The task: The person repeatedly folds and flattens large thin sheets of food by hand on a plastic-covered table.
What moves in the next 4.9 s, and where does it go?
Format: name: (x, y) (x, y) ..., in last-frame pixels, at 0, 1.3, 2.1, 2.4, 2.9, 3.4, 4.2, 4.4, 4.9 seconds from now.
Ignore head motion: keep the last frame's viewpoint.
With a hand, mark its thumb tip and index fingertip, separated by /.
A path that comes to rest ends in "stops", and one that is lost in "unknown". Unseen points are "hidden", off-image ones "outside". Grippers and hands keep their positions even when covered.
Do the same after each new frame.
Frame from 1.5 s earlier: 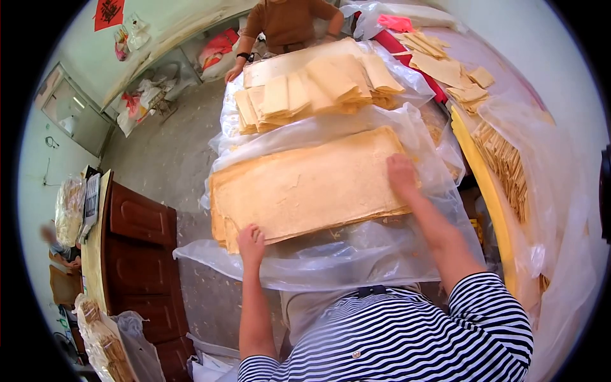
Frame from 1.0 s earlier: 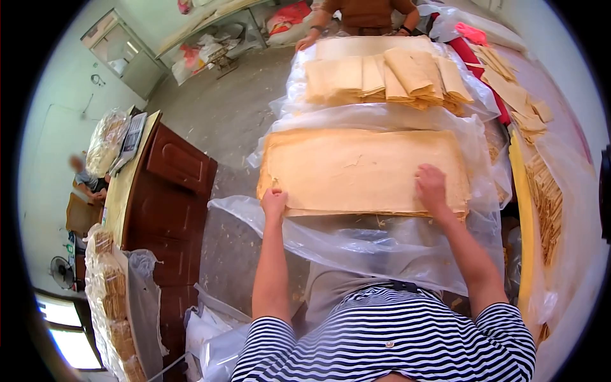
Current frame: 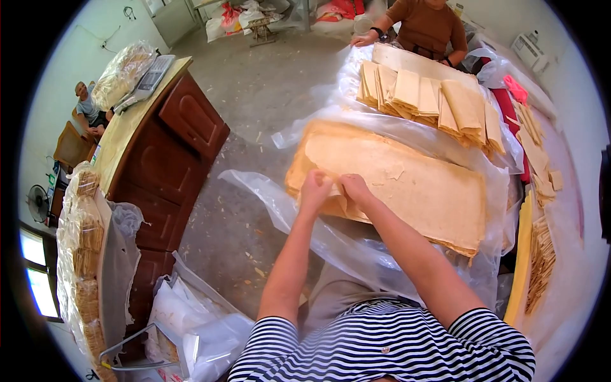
thin tofu skin sheet with a torn edge: (393, 186) (437, 190) (441, 183) (431, 182) (421, 180) (408, 183) (425, 193) stops
left hand: (328, 181)/(324, 174) (401, 185)/(403, 164) (447, 215)/(444, 210) (424, 197)/(428, 190) (408, 186)/(415, 168) (333, 173)/(337, 159) (418, 217)/(421, 197) (418, 217)/(421, 197) (401, 157)/(396, 150)
right hand: (340, 180)/(338, 186) (451, 228)/(449, 233) (453, 215)/(451, 217) (441, 215)/(440, 217) (418, 212)/(419, 211) (417, 199)/(416, 202) (448, 224)/(454, 220) (426, 212)/(433, 200) (420, 213)/(428, 197)

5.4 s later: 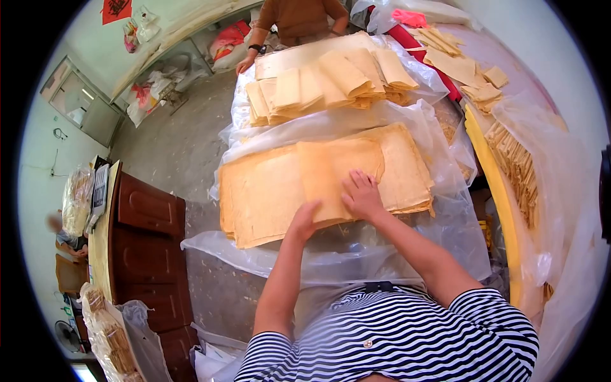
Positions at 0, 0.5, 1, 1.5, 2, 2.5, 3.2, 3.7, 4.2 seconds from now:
thin tofu skin sheet with a torn edge: (342, 177) (354, 167) (416, 147) (423, 135) (489, 85) (342, 195) (333, 192) (303, 186) (306, 186)
left hand: (320, 199)/(329, 197) (336, 206)/(334, 190) (335, 205)/(335, 191) (335, 206)/(335, 192) (337, 207)/(338, 193) (295, 217)/(285, 200) (347, 239)/(341, 208) (312, 213)/(315, 209) (324, 224)/(302, 205)
right hand: (345, 198)/(346, 179) (368, 176)/(366, 175) (494, 124)/(491, 119) (516, 88)/(511, 86) (517, 80)/(513, 86) (333, 247)/(332, 230) (389, 212)/(388, 216) (315, 200)/(314, 186) (330, 202)/(326, 183)

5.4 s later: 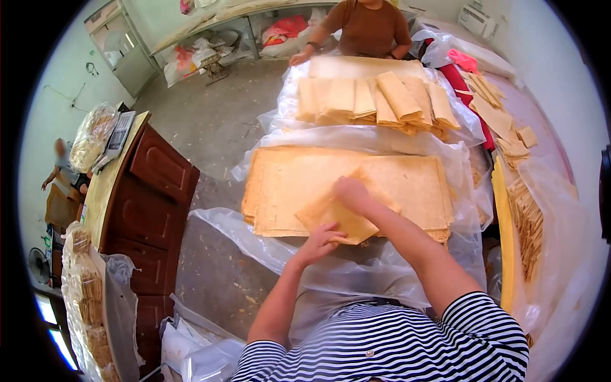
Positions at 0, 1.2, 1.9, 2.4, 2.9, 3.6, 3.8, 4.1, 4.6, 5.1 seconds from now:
thin tofu skin sheet with a torn edge: (346, 212) (335, 209) (344, 210) (334, 212) (352, 98) stops
thin tofu skin sheet: (310, 186) (310, 186) (310, 186) (310, 186) (310, 186) (310, 186) (310, 186) (350, 192) (353, 191) (381, 190)
left hand: (338, 244)/(344, 238) (353, 213)/(352, 194) (327, 215)/(313, 194) (289, 204)/(289, 198) (295, 207)/(295, 201) (275, 225)/(267, 220) (280, 221)/(271, 221) (284, 215)/(279, 219) (301, 206)/(298, 201) (346, 210)/(347, 199)
right hand: (340, 192)/(340, 191) (362, 188)/(368, 183) (362, 222)/(361, 193) (371, 209)/(371, 202) (370, 121)/(370, 121) (344, 222)/(341, 208) (344, 221)/(341, 207) (333, 227)/(336, 207) (337, 184)/(336, 187) (339, 214)/(341, 199)

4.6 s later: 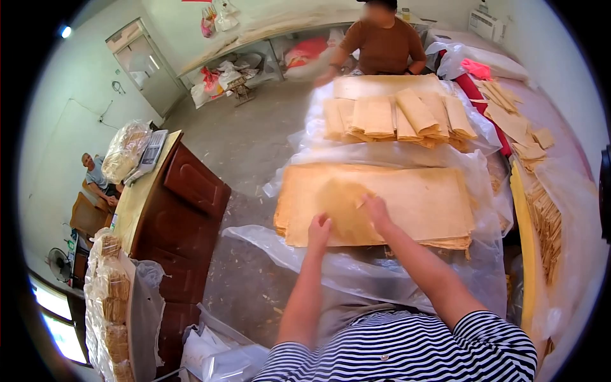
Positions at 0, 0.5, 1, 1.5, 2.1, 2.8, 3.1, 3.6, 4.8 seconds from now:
thin tofu skin sheet: (377, 203) (406, 200) (399, 185) (372, 199) (381, 206) (377, 216) (362, 217) (362, 212) (370, 224)
left hand: (330, 218)/(327, 214) (371, 220)/(372, 210) (361, 180)/(365, 176) (312, 218)/(317, 213) (373, 232)/(386, 217) (385, 257)/(387, 239) (354, 236)/(353, 236) (367, 249)/(364, 233) (388, 225)/(383, 208)
right hand: (363, 197)/(361, 201) (364, 223)/(365, 209) (410, 212)/(410, 200) (443, 189)/(441, 186) (417, 217)/(418, 218) (401, 231)/(396, 230) (376, 231)/(376, 212) (381, 240)/(377, 226) (383, 224)/(384, 205)

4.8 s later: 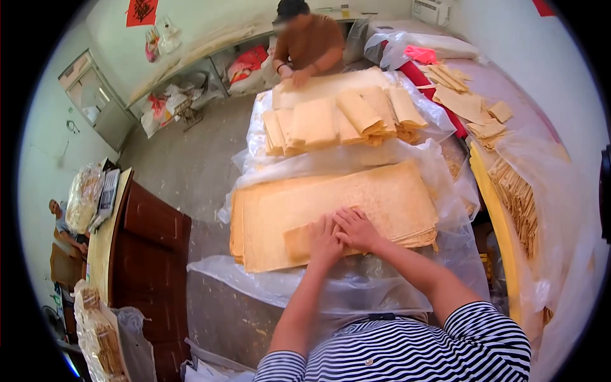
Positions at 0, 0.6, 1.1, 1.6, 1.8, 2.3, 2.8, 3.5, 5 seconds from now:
thin tofu skin sheet: (325, 237) (324, 236) (316, 122) stops
thin tofu skin sheet: (334, 201) (334, 201) (334, 201) (334, 201) (316, 227) (326, 224) (312, 225) (336, 207) (349, 209)
left hand: (344, 235)/(336, 218) (290, 251)/(280, 235) (293, 249)/(283, 235) (255, 263)/(244, 259) (257, 262)/(251, 259) (287, 229)/(288, 228) (270, 234)/(266, 228) (234, 243)/(233, 241) (346, 236)/(341, 217)
right hand: (338, 236)/(336, 216) (359, 226)/(352, 219) (342, 129)/(337, 125) (328, 251)/(322, 237) (328, 251)/(321, 236) (302, 258)/(304, 240) (282, 235)/(285, 235) (348, 214)/(351, 223) (367, 229)/(368, 220)

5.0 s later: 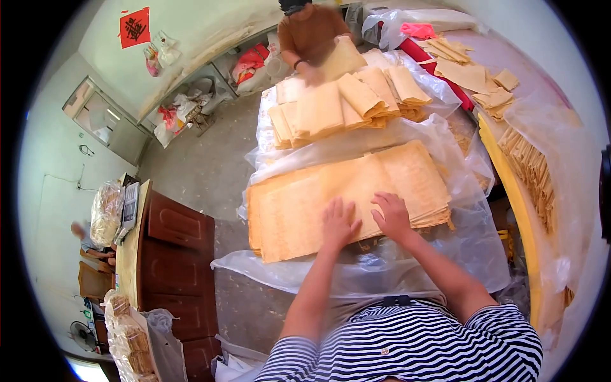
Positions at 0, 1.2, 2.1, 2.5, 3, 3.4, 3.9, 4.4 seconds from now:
thin tofu skin sheet: (355, 193) (382, 185) (356, 205) (350, 211) (349, 213) (333, 214) (324, 214) (326, 213)
left hand: (358, 220)/(351, 202) (350, 198)/(351, 190) (301, 231)/(301, 219) (294, 249)/(293, 249) (293, 238)/(289, 228) (373, 258)/(364, 234) (333, 241)/(328, 240) (342, 249)/(343, 236)
right hand: (375, 212)/(375, 202) (352, 254)/(348, 247) (403, 176)/(395, 180) (408, 166)/(400, 171) (396, 204)/(396, 200) (373, 206)/(367, 207) (349, 232)/(341, 212) (350, 233)/(349, 218)

